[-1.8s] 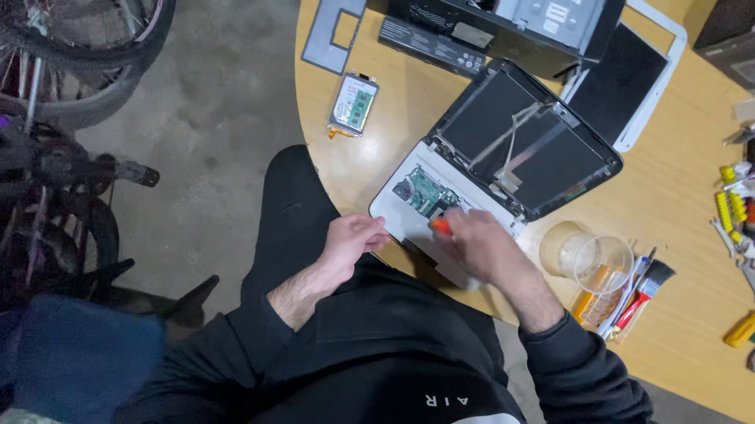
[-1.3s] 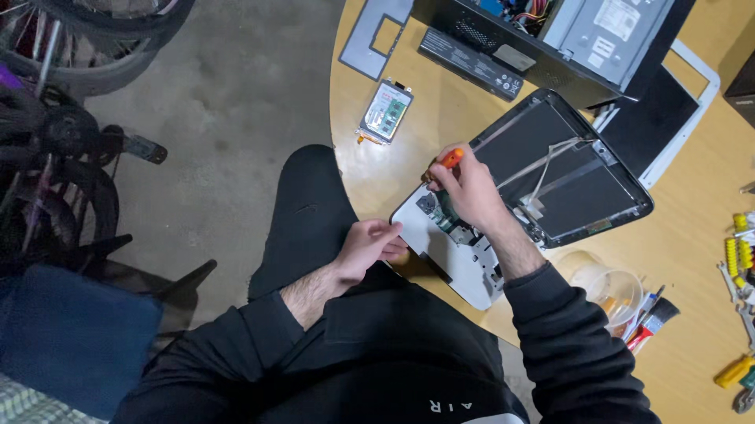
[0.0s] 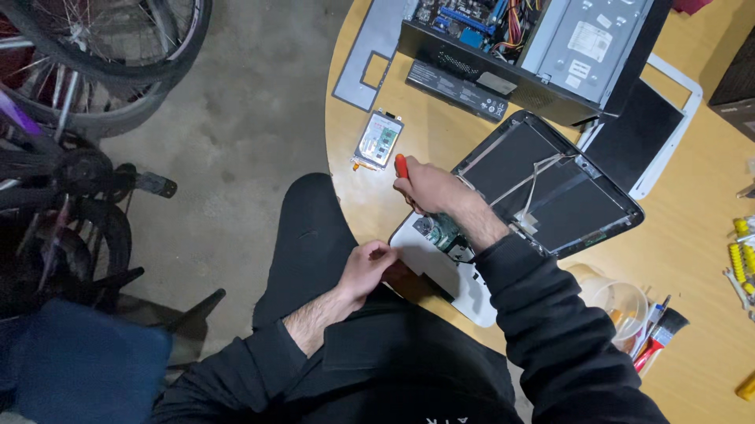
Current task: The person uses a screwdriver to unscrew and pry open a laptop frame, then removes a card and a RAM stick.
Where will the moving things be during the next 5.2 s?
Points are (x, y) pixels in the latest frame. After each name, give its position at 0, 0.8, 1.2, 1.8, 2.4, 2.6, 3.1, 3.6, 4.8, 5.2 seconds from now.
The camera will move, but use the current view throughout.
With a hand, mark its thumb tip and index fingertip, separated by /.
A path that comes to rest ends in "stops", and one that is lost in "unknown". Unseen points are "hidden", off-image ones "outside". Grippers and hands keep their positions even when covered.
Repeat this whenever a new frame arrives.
orange-handled screwdriver: (403, 174) (429, 174) (429, 191) (426, 169) (428, 174) (418, 170) (459, 177) (454, 181) (505, 232) (450, 282)
white laptop palmrest frame: (451, 265) (458, 263) (455, 264) (457, 264) (458, 263) (458, 270) (462, 263) (462, 264) (464, 263) (473, 260)
right hand: (394, 184)/(407, 182) (420, 184)/(425, 186) (419, 199)/(429, 195) (415, 180)/(420, 183) (415, 189)/(426, 187) (413, 182)/(427, 178) (448, 184)/(446, 183) (440, 191)/(442, 188) (486, 239)/(480, 243) (440, 305)/(460, 285)

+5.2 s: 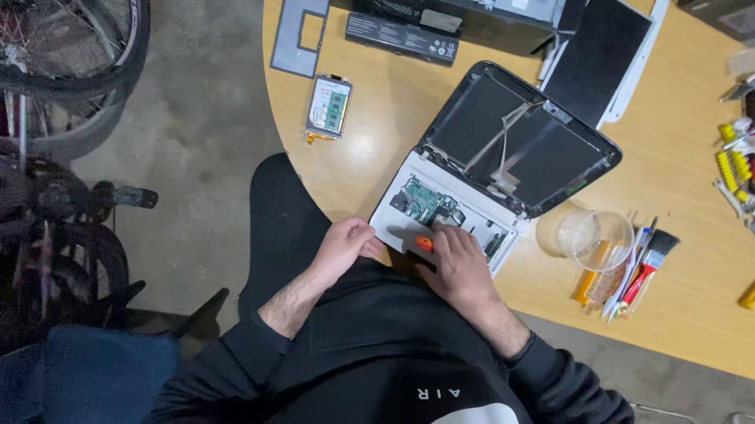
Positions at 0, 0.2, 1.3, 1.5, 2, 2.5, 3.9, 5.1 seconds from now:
orange-handled screwdriver: (425, 244) (425, 245) (429, 175) hidden hidden hidden (414, 181) (411, 179)
left hand: (376, 229)/(377, 235) (376, 229)/(378, 239) (387, 198)/(387, 179) stops
right hand: (418, 269)/(435, 246) (423, 269)/(433, 247) (417, 179)/(424, 170) (409, 169)/(426, 172) (411, 185)/(413, 173) (402, 183)/(407, 178) (404, 188)/(409, 173) (413, 187)/(408, 173)

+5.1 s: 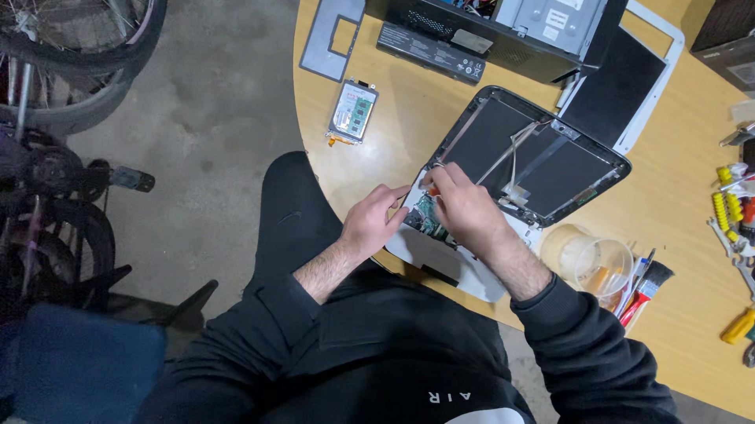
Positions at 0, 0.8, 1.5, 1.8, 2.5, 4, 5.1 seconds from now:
orange-handled screwdriver: (433, 190) (446, 193) (457, 196) (469, 219) (515, 286) (470, 273) (468, 276)
white laptop palmrest frame: (454, 237) (454, 236) (456, 236) (460, 235) (495, 248) (479, 240) (468, 248)
open black laptop: (485, 194) (487, 194) (487, 194) (488, 194) (521, 202) (505, 195) (499, 197)
left hand: (405, 209)/(409, 189) (404, 209)/(409, 189) (406, 209)/(407, 189) (421, 218)/(420, 197) (503, 253)/(506, 252) (405, 260)/(423, 229) (401, 239)/(404, 226)
right hand: (433, 197)/(431, 183) (436, 188)/(439, 187) (447, 195)/(450, 190) (462, 218)/(469, 209) (509, 283)/(516, 285) (465, 290)/(481, 271) (464, 305)/(471, 277)

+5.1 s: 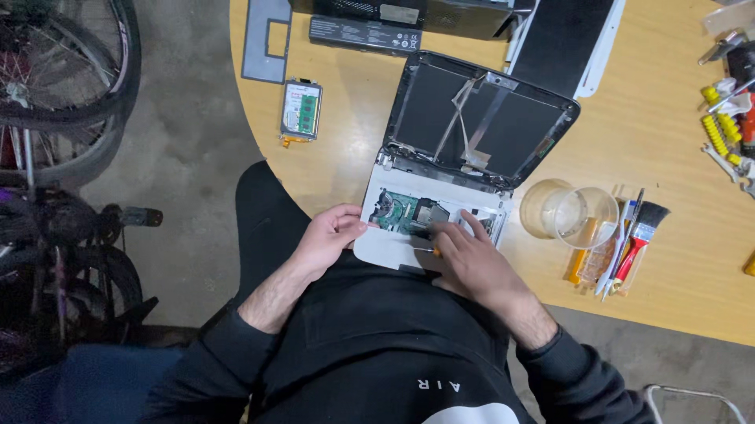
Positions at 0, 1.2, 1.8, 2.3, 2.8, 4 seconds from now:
orange-handled screwdriver: (438, 251) (548, 296) (552, 276) (616, 287) (684, 151) (528, 169)
white laptop palmrest frame: (429, 224) (444, 257) (451, 233) (561, 204) (705, 42) (578, 41)
left hand: (365, 227)/(368, 213) (365, 224)/(368, 228) (365, 220)/(374, 196) (436, 173)/(444, 157) (399, 129)/(385, 114) (351, 153)/(335, 133)
right hand: (438, 280)/(440, 251) (524, 265)/(521, 277) (519, 256)/(521, 259) (596, 269)/(596, 262) (668, 127)/(679, 128) (528, 149)/(525, 145)

